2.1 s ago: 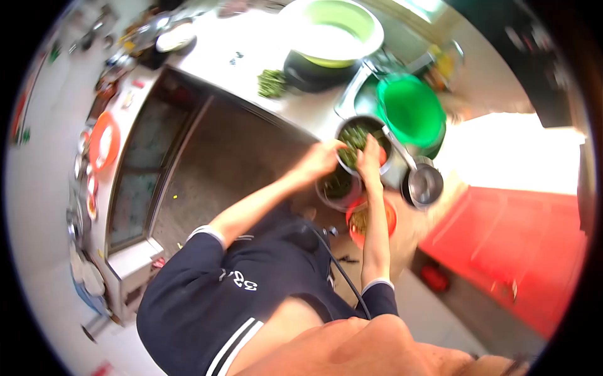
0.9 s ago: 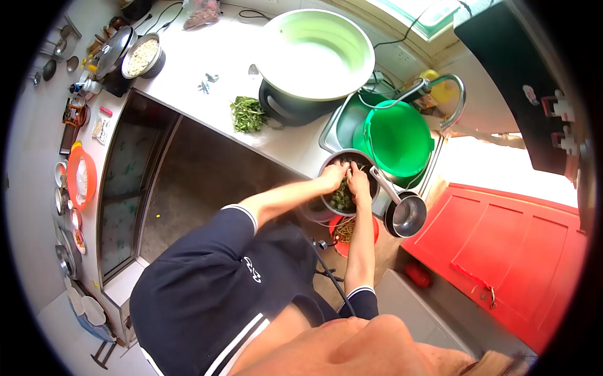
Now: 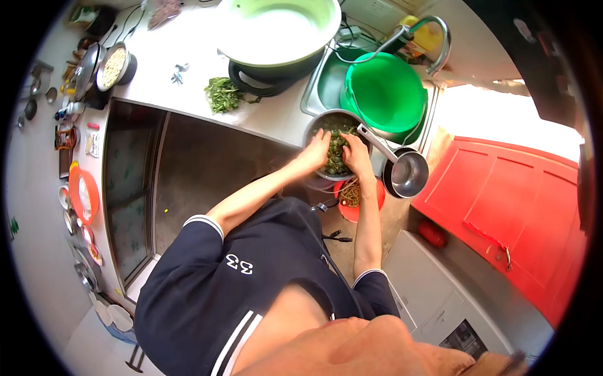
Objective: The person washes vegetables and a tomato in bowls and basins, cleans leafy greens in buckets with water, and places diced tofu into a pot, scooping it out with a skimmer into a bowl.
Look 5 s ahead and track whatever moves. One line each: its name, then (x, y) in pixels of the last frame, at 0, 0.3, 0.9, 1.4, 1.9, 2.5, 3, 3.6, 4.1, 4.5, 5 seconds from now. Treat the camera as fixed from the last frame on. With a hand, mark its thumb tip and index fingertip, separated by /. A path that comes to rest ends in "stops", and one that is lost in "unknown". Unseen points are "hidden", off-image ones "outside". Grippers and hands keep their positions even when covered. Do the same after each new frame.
stainless steel bowl: (337, 145) (337, 145) (337, 145) (337, 145) (337, 145) (337, 145) (337, 145) (337, 145) (338, 144) (318, 152) (313, 173)
red tomato: hidden (355, 154) (358, 143) (358, 143) (358, 143) (358, 143) (358, 143) (358, 143) (358, 143) (342, 161) (334, 177)
bunch of green grapes: (335, 150) (338, 146) (341, 142) (339, 148) (341, 145) (335, 139) (332, 138) (337, 153) (340, 153) (313, 152) (304, 174)
left hand: (326, 154)/(328, 132) (319, 155)/(328, 139) (338, 156)/(340, 134) (339, 149)/(336, 131) (341, 139)/(339, 131) (336, 136)/(322, 123) (332, 143)/(325, 123) (329, 141)/(330, 123) (332, 151)/(344, 129) (313, 147)/(323, 141) (260, 56)/(278, 74)
right hand: (345, 146)/(343, 133) (349, 162)/(349, 156) (335, 164)/(349, 158) (339, 164)/(350, 155) (334, 150)/(349, 142) (334, 145)/(346, 146) (324, 151)/(345, 148) (349, 170)/(358, 169) (325, 168)/(330, 161) (304, 178)/(315, 172) (300, 204)/(314, 193)

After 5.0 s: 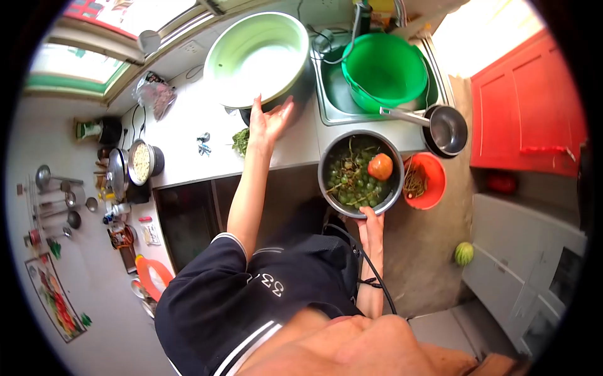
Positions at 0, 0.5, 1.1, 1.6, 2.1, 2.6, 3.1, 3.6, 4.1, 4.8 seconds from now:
stainless steel bowl: (361, 174) (391, 174) (400, 190) (391, 175) (371, 157) (368, 146) (356, 125) (347, 128) (382, 150) (414, 178)
pale green plastic basin: (257, 60) (294, 118) (338, 141) (334, 137) stops
red tomato: (380, 166) (411, 171) (420, 188) (408, 168) (385, 147) (378, 131) (357, 112) (348, 116) (388, 139) (427, 165)
bunch of green grapes: (353, 179) (378, 182) (389, 197) (381, 184) (371, 170) (369, 160) (352, 142) (359, 148) (366, 152) (398, 174)
left hand: (259, 94)/(284, 103) (269, 165)/(271, 155) (303, 170)/(306, 166) (353, 167)/(354, 148) (386, 161)/(376, 129) (388, 149)/(376, 120) (370, 123)/(361, 107) (369, 119)/(361, 102) (349, 118)/(359, 109) (340, 136)/(342, 131)
right hand: (362, 208)/(371, 193) (387, 216)/(397, 200) (396, 229)/(408, 213) (390, 212)/(401, 196) (376, 191)/(393, 171) (381, 173)/(408, 152) (359, 160)/(393, 130) (348, 159)/(376, 120) (389, 186)/(400, 172) (413, 220)/(427, 209)

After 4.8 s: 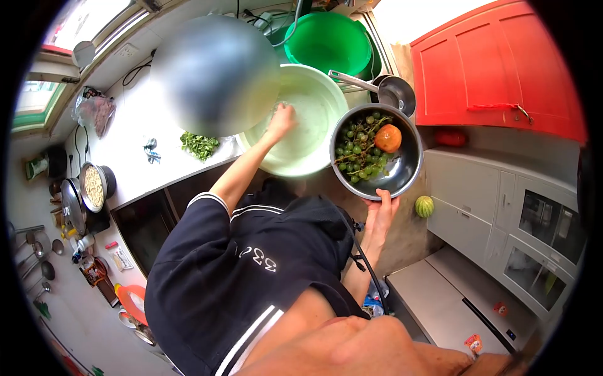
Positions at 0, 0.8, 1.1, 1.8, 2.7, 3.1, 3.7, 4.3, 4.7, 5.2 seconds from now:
stainless steel bowl: (376, 151) (363, 150) (356, 146) (351, 143) (213, 66) (205, 58) (210, 60) stops
pale green plastic basin: (294, 120) (294, 120) (294, 120) (294, 120) (292, 120) (301, 130) (346, 183) (378, 228) (374, 229) (388, 223)
red tomato: (387, 138) (376, 136) (367, 130) (362, 127) (208, 53) (203, 47) stops
bunch of green grapes: (361, 149) (366, 161) (358, 156) (345, 151) (214, 76) (207, 65) (210, 70) stops
left hand: (290, 118)/(292, 113) (360, 159)/(370, 149) (342, 156)/(353, 137) (324, 136)/(336, 128) (200, 98)/(201, 103) (196, 86)/(199, 89) (317, 146)/(335, 134) (360, 187)/(378, 185) (378, 196)/(377, 193) (380, 247)/(382, 246)
right hand: (380, 189)/(390, 176) (371, 186)/(380, 172) (367, 186)/(375, 170) (359, 186)/(368, 168) (317, 155)/(315, 149) (326, 173)/(325, 162) (357, 222)/(356, 207) (372, 257)/(370, 247) (362, 260)/(362, 250) (369, 256)/(371, 248)

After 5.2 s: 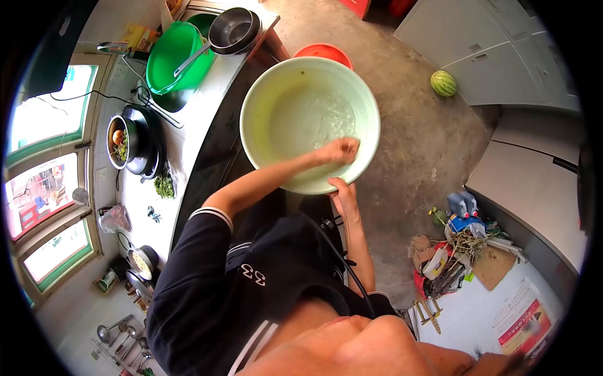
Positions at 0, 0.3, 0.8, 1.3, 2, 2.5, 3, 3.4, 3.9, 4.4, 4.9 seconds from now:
pale green plastic basin: (310, 126) (318, 133) (312, 127) (317, 126) (325, 126) (322, 131) (320, 132) (316, 131) (303, 135) (297, 137) (298, 137)
left hand: (351, 159)/(354, 156) (288, 153)/(292, 146) (358, 135)/(362, 127) (285, 135)/(295, 126) (285, 154)/(286, 150) (311, 96)/(318, 85) (313, 99)/(319, 90) (302, 92)/(309, 83) (289, 94)/(295, 92) (281, 101)/(282, 93) (294, 118)/(292, 109)
right hand: (331, 179)/(330, 169) (337, 184)/(339, 170) (332, 183)/(332, 170) (338, 184)/(341, 168) (345, 182)/(350, 164) (343, 183)/(345, 167) (342, 184)/(344, 169) (338, 185)/(339, 170) (328, 188)/(329, 175) (322, 187)/(320, 179) (323, 188)/(324, 174)

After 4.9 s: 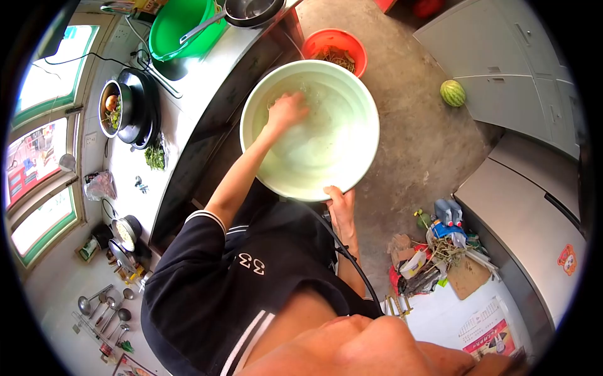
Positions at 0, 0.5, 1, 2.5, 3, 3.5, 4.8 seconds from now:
pale green plastic basin: (309, 131) (311, 125) (308, 126) (287, 88) (308, 102) (352, 135) (337, 118)
left hand: (305, 106)/(303, 96) (342, 161)/(349, 155) (287, 133)/(290, 129) (218, 127)/(220, 118) (249, 113)/(250, 109) (261, 116)/(261, 114) (274, 88)/(276, 89)
right hand: (327, 187)/(329, 172) (331, 182)/(335, 166) (325, 173)/(326, 158) (278, 103)/(291, 79) (321, 134)/(324, 127) (343, 162)/(343, 160) (324, 137)/(327, 136)

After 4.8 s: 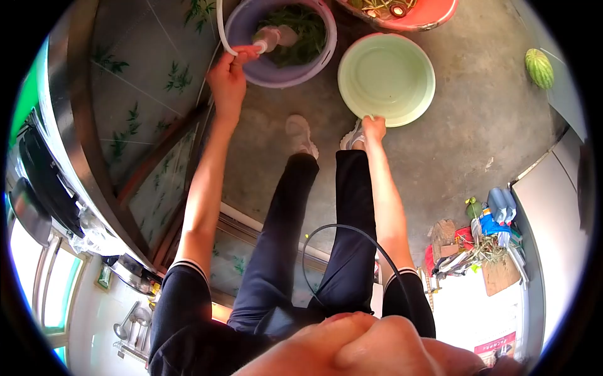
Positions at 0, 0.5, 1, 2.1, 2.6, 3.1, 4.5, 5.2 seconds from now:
purple plastic bucket: (281, 38) (281, 38) (281, 38) (281, 38) (281, 38) (279, 37) (314, 93) (331, 82)
white hose with plastic bottle end: (268, 40) (263, 61) (241, 52) (232, 91) (262, 106) (302, 97) (332, 158) (340, 151)
left hand: (243, 51)/(251, 50) (221, 61)/(233, 65) (216, 56)/(227, 56) (245, 131)/(249, 119) (264, 108)/(266, 101) (228, 56)/(218, 52) (297, 84)/(292, 76) (369, 67)/(361, 57)
right hand: (366, 116)/(370, 113) (291, 73)/(293, 46) (289, 65)/(297, 43) (279, 43)/(277, 36) (244, 99)/(238, 80) (332, 61)/(322, 60) (343, 128)/(348, 123) (354, 118)/(355, 114)

